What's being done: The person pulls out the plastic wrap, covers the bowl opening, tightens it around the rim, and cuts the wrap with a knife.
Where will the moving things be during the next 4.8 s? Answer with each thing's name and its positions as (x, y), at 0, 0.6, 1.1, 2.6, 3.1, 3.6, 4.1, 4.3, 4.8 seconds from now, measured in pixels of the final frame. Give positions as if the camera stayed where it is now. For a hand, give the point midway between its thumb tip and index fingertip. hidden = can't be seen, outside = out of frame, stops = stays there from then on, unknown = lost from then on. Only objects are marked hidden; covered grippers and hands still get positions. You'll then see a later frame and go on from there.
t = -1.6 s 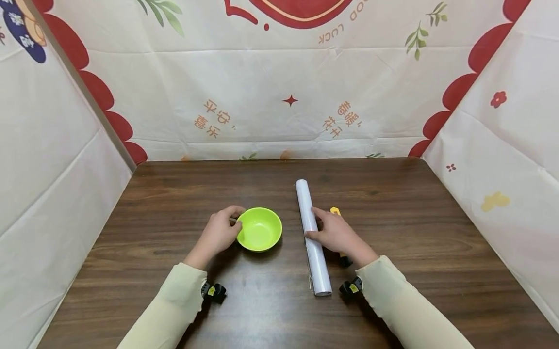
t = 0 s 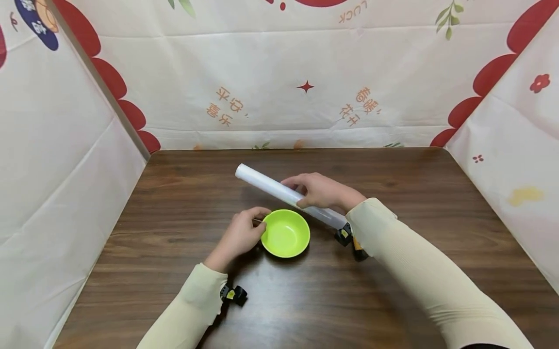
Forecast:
roll of plastic wrap: (292, 197) (282, 199) (281, 198) (285, 193) stops
yellow and black utility knife: (356, 242) (356, 242) (356, 242) (356, 242) (356, 242) (356, 242) (356, 242) (356, 242) (357, 230)
left hand: (277, 217) (281, 221) (276, 219) (245, 193) (246, 189) stops
right hand: (296, 194) (292, 197) (291, 196) (338, 201) (338, 193) (340, 194) (339, 196) (340, 195) (336, 191)

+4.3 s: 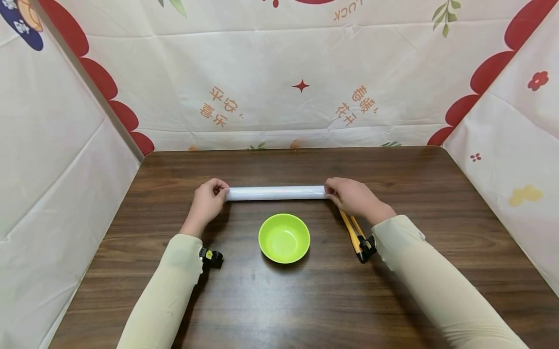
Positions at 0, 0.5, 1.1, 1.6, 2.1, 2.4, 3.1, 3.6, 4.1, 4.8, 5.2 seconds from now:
yellow and black utility knife: (354, 233) (353, 232) (347, 225) (344, 227) stops
left hand: (236, 188) (239, 186) (238, 184) (234, 180) (242, 182) (242, 186) (241, 178) (240, 181) (236, 182) (232, 180) (231, 178)
right hand: (336, 196) (332, 192) (332, 188) (333, 187) (329, 188) (328, 189) (328, 188) (327, 189) (327, 191) (329, 189) (332, 187)

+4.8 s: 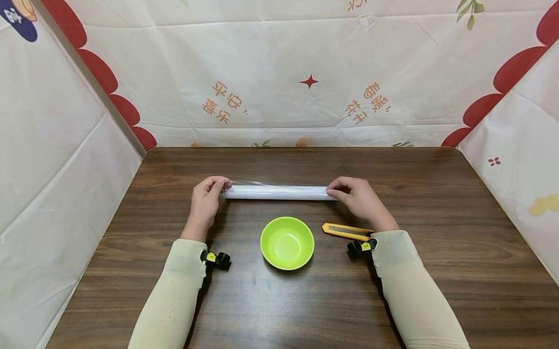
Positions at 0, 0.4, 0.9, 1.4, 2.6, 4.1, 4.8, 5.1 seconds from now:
left hand: (235, 180) (233, 179) (234, 177) (235, 175) (235, 174) (232, 156) (229, 152) (229, 150)
right hand: (337, 192) (340, 191) (341, 188) (339, 186) (339, 185) (347, 163) (351, 161) (353, 159)

